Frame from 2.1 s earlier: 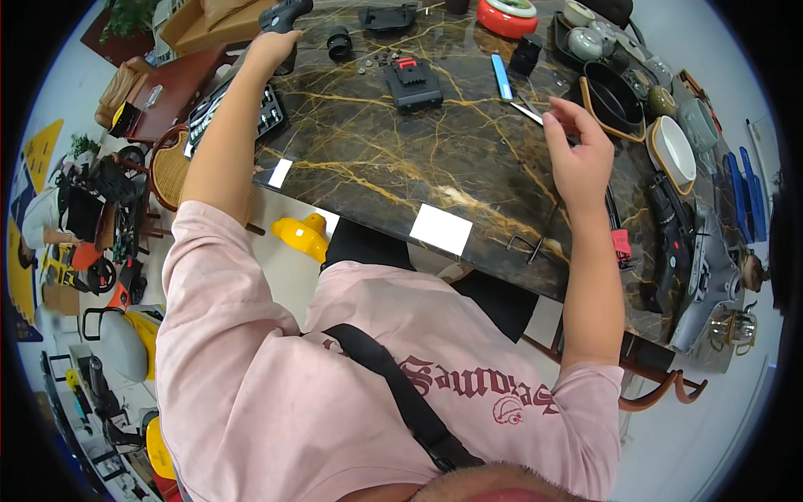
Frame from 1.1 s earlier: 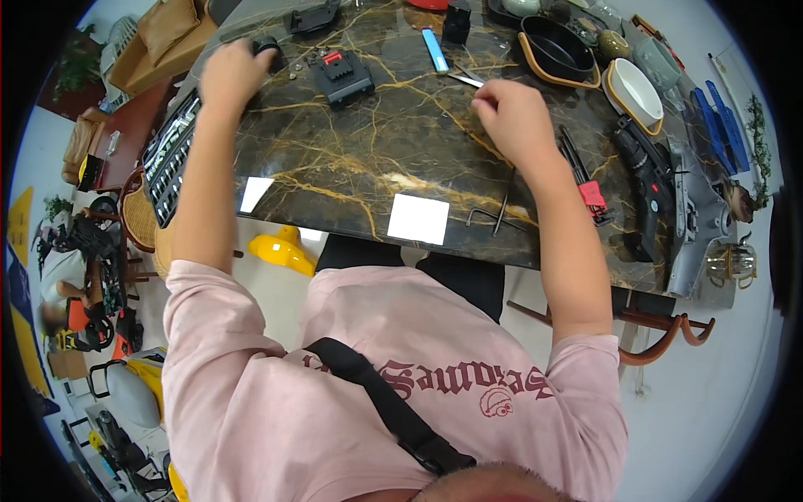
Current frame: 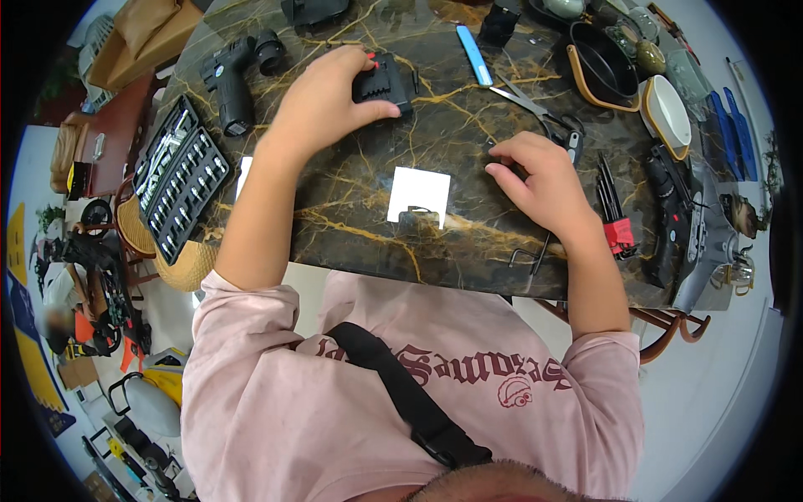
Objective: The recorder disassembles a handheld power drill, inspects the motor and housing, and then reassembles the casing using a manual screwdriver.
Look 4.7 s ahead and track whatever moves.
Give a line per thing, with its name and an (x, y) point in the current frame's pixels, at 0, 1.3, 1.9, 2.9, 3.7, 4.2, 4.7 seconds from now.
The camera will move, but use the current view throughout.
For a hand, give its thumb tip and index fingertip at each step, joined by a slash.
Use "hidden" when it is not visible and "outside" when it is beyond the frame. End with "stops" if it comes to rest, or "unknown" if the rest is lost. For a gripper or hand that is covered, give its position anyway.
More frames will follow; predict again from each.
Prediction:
black battery pack with red latch: (383, 85) (338, 112) (338, 112) (361, 105) (257, 141) (275, 161) (282, 185)
small black stick-shaped part: (491, 143) (489, 145) (473, 161) hidden hidden hidden (506, 127)
left hand: (389, 111)/(370, 61) (453, 140)/(468, 125) (462, 167)/(469, 152) (368, 86)/(354, 42) (257, 141)/(230, 101) (290, 150)/(267, 125) (318, 161)/(298, 134)
right hand: (496, 169)/(499, 154) (494, 160)/(500, 147) (483, 177)/(486, 160) (483, 153)/(494, 152) (478, 146)/(486, 142) (512, 141)/(510, 130) (521, 133)/(523, 122)

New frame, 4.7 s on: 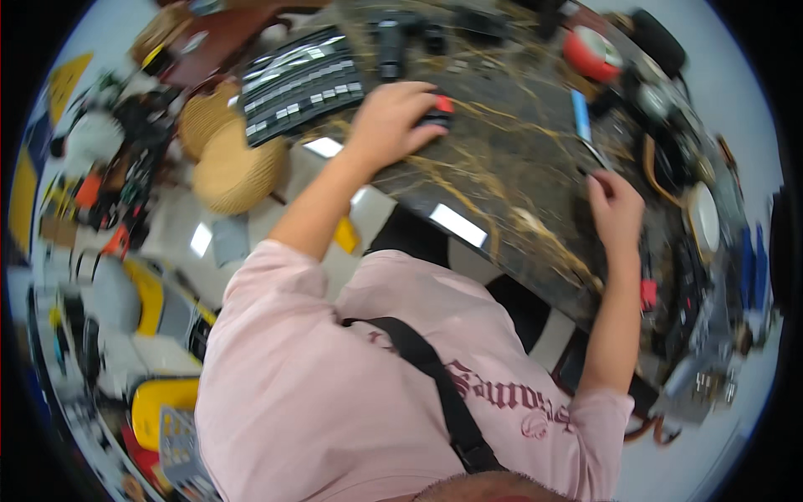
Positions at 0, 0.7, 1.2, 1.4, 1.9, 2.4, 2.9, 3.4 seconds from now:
black battery pack with red latch: (433, 115) (453, 113) (461, 111) stops
large gray plastic housing: (709, 333) (708, 316) (758, 333) hidden (523, 256) (507, 185) (519, 176) (545, 193)
left hand: (437, 131)/(434, 101) (415, 108)/(418, 83) (407, 104)/(407, 75) (389, 83)/(383, 51) (422, 79)/(481, 126) (420, 139)/(467, 167) (434, 142)/(466, 147) (480, 236)/(491, 170)
right hand: (593, 179)/(595, 173) (692, 332)/(702, 331) (747, 358)/(751, 353) unknown

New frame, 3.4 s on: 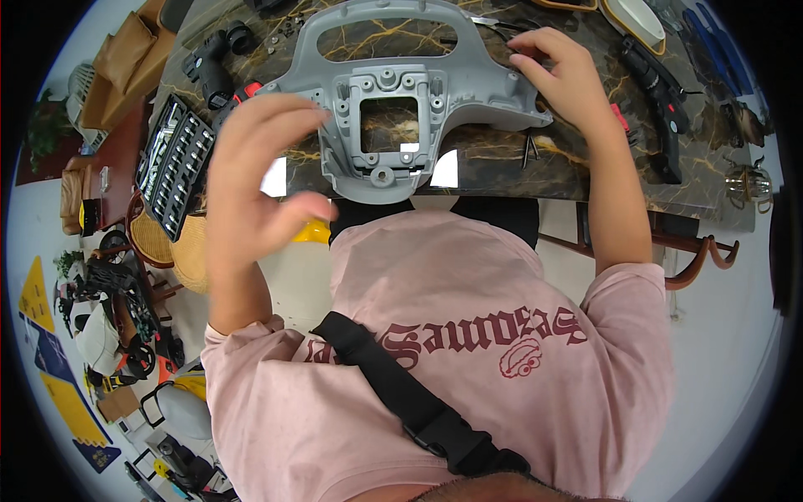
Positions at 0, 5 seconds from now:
left hand: (342, 195)/(313, 124) (72, 214)/(112, 78)

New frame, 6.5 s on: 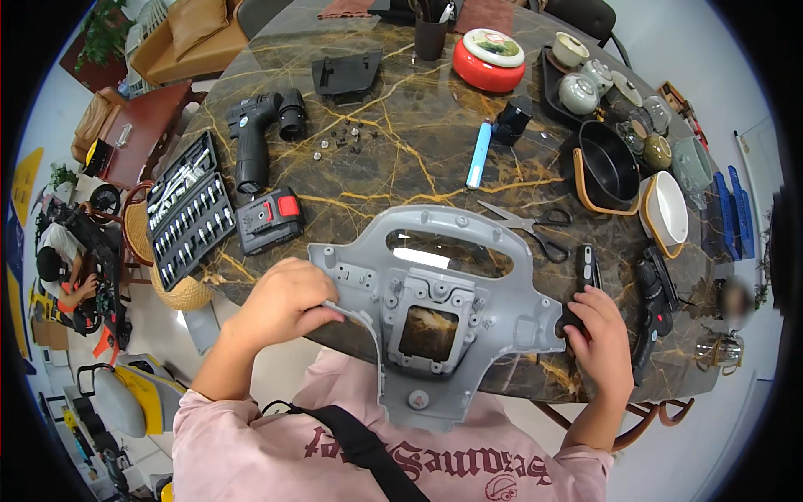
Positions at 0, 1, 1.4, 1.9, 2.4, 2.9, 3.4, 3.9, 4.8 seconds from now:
large gray plastic housing: (434, 306) (427, 314) (435, 246) (460, 203) (456, 307) (435, 328) (400, 261) (136, 105) (141, 62)
black plastic cover plate: (346, 74) (346, 74) (346, 74) (346, 74) (346, 74) (346, 74) (346, 74) (345, 70) (385, 21)
left hand: (338, 321)/(329, 303) (318, 281)/(315, 249) (220, 156)/(294, 125) (368, 345)/(352, 210) (316, 346)/(361, 298) (311, 321)/(375, 287) (258, 296)/(293, 249) (92, 246)/(120, 213) (48, 247)/(95, 203)
right hand: (572, 331)/(576, 308) (528, 249)/(491, 235) (592, 265)/(552, 225) (578, 299)/(565, 236) (504, 424)/(497, 390) (577, 352)/(590, 323) (548, 306)/(589, 245) (375, 74)/(393, 63) (411, 36)/(417, 34)

